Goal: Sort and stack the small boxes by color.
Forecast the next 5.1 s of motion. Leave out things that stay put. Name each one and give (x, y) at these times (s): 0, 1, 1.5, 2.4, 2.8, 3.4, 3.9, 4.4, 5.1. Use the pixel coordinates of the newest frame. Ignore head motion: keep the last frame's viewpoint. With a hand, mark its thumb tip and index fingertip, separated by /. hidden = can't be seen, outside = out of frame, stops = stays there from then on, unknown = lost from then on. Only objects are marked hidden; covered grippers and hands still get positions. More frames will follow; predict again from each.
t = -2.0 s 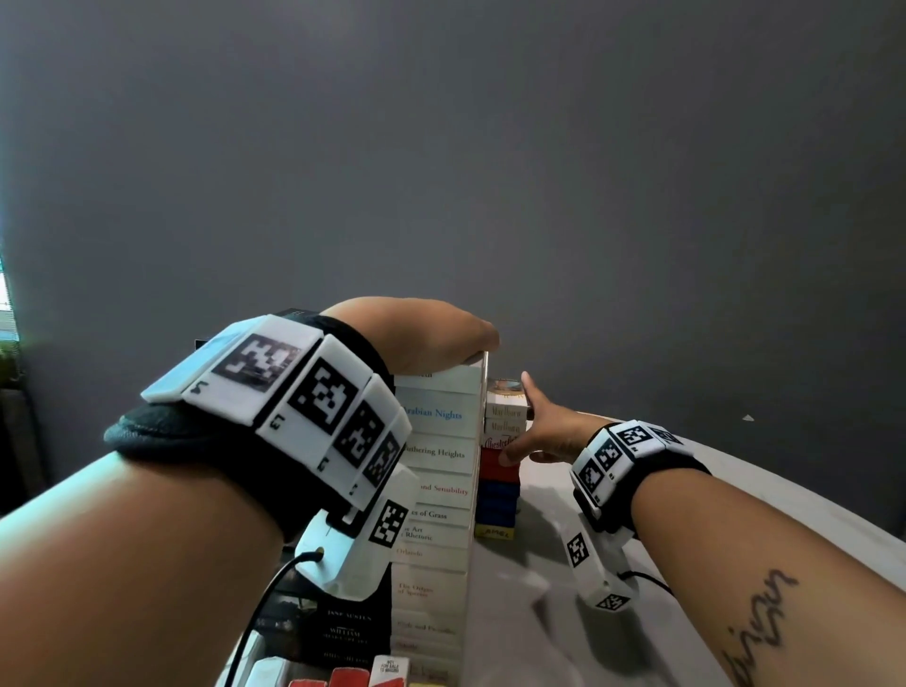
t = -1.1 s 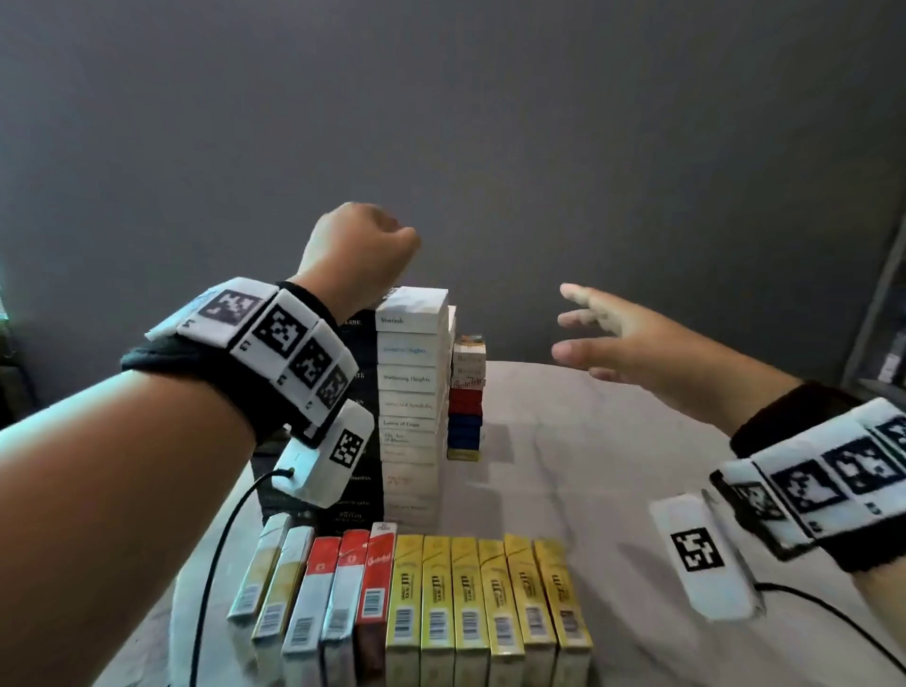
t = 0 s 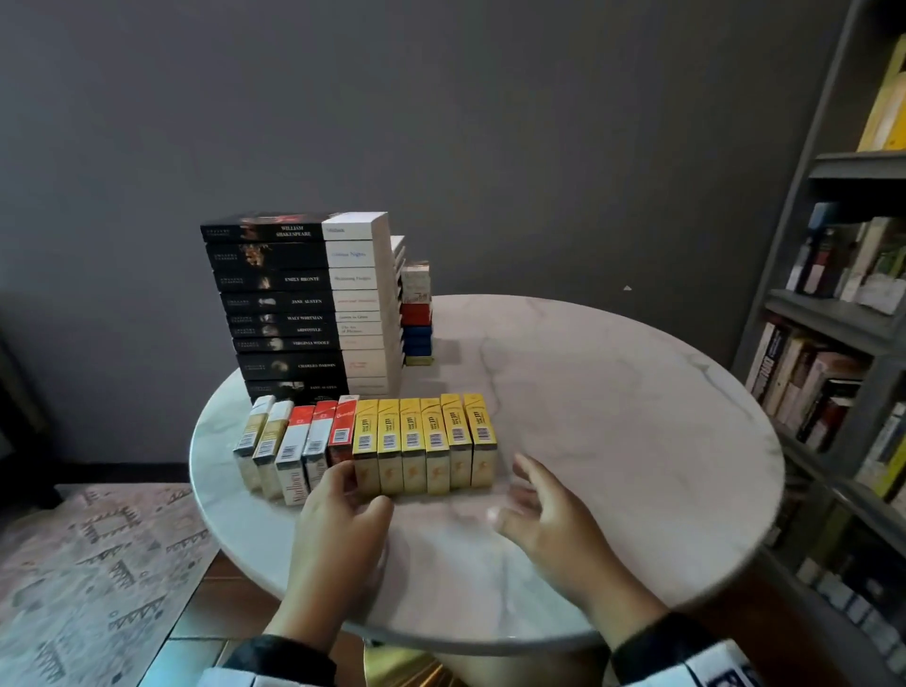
bunch of yellow Camel packs: (423, 445) (522, 488) (529, 513) (522, 507) (508, 477) (510, 466) (524, 464) (555, 456) (565, 443)
left hand: (379, 498)/(355, 457) (459, 508)/(466, 491) (471, 533)/(455, 481) (506, 533)/(478, 479) (503, 547)/(458, 495) (531, 535)/(488, 485) (571, 541)/(525, 518) (590, 535)/(547, 511) (539, 527)/(510, 483)
right hand: (484, 510)/(506, 445) (595, 510)/(593, 478) (616, 543)/(608, 489) (544, 549)/(595, 471) (550, 540)/(573, 418) (551, 497)/(531, 397) (557, 472)/(527, 411) (615, 465)/(575, 391) (651, 452)/(648, 409)

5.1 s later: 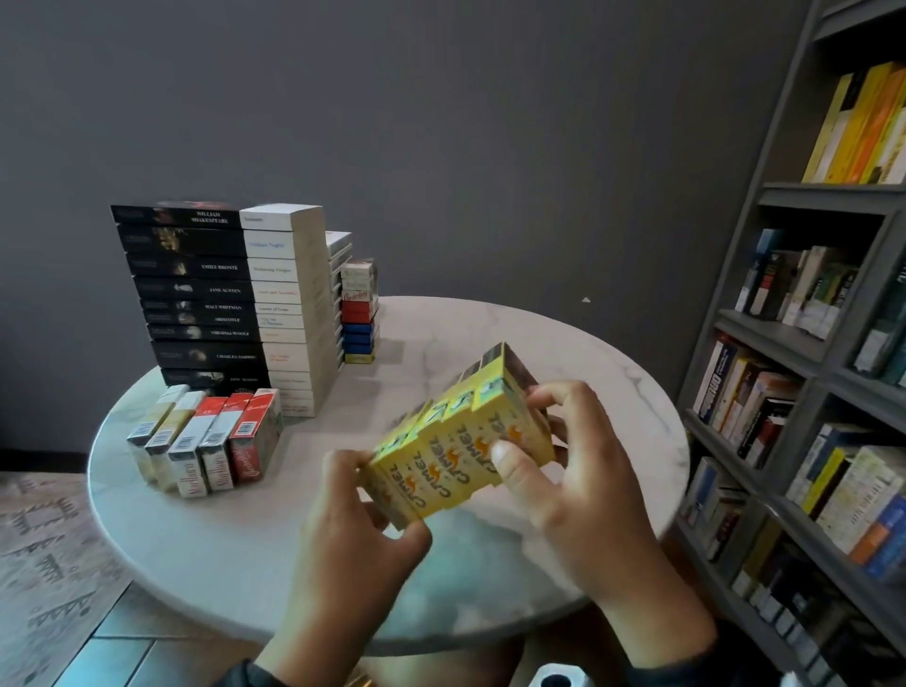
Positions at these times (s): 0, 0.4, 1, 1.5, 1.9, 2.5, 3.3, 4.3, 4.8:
bunch of yellow Camel packs: (456, 443) (433, 513) (427, 510) (427, 505) (428, 498) (426, 500) (467, 472) (484, 466) (449, 494)
left hand: (422, 526)/(389, 481) (404, 584)/(347, 486) (418, 544)/(387, 464) (423, 534)/(392, 471) (411, 529)/(415, 446) (402, 554)/(363, 458) (437, 466)/(454, 390) (438, 397)/(478, 484) (466, 574)/(464, 464)
right hand: (502, 452)/(517, 412) (463, 563)/(489, 473) (468, 554)/(452, 476) (444, 531)/(440, 464) (454, 521)/(445, 462) (449, 520)/(440, 460) (483, 547)/(498, 479) (546, 389)/(486, 467) (428, 568)/(461, 436)

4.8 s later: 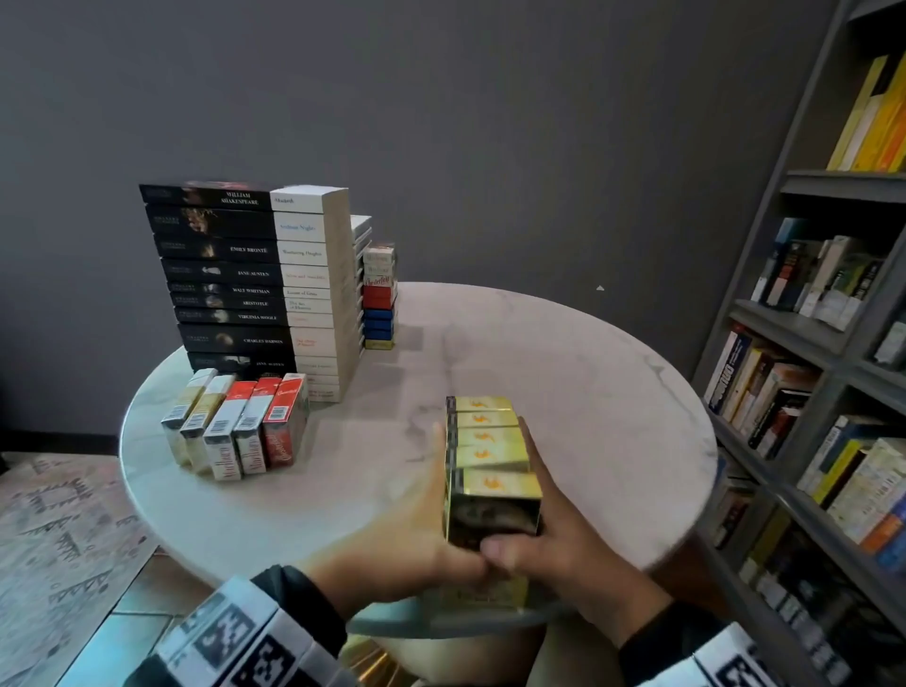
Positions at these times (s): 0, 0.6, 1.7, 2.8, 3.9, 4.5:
bunch of yellow Camel packs: (490, 482) (483, 485) (484, 483) (485, 458) (443, 421) (434, 401)
left hand: (513, 560)/(502, 452) (496, 604)/(474, 437) (494, 608)/(423, 409) (492, 556)/(482, 457) (445, 357)/(447, 437) (396, 433)/(392, 383)
right hand: (476, 554)/(497, 424) (463, 590)/(487, 436) (478, 607)/(495, 441) (471, 527)/(453, 445) (474, 324)/(451, 433) (461, 372)/(433, 420)

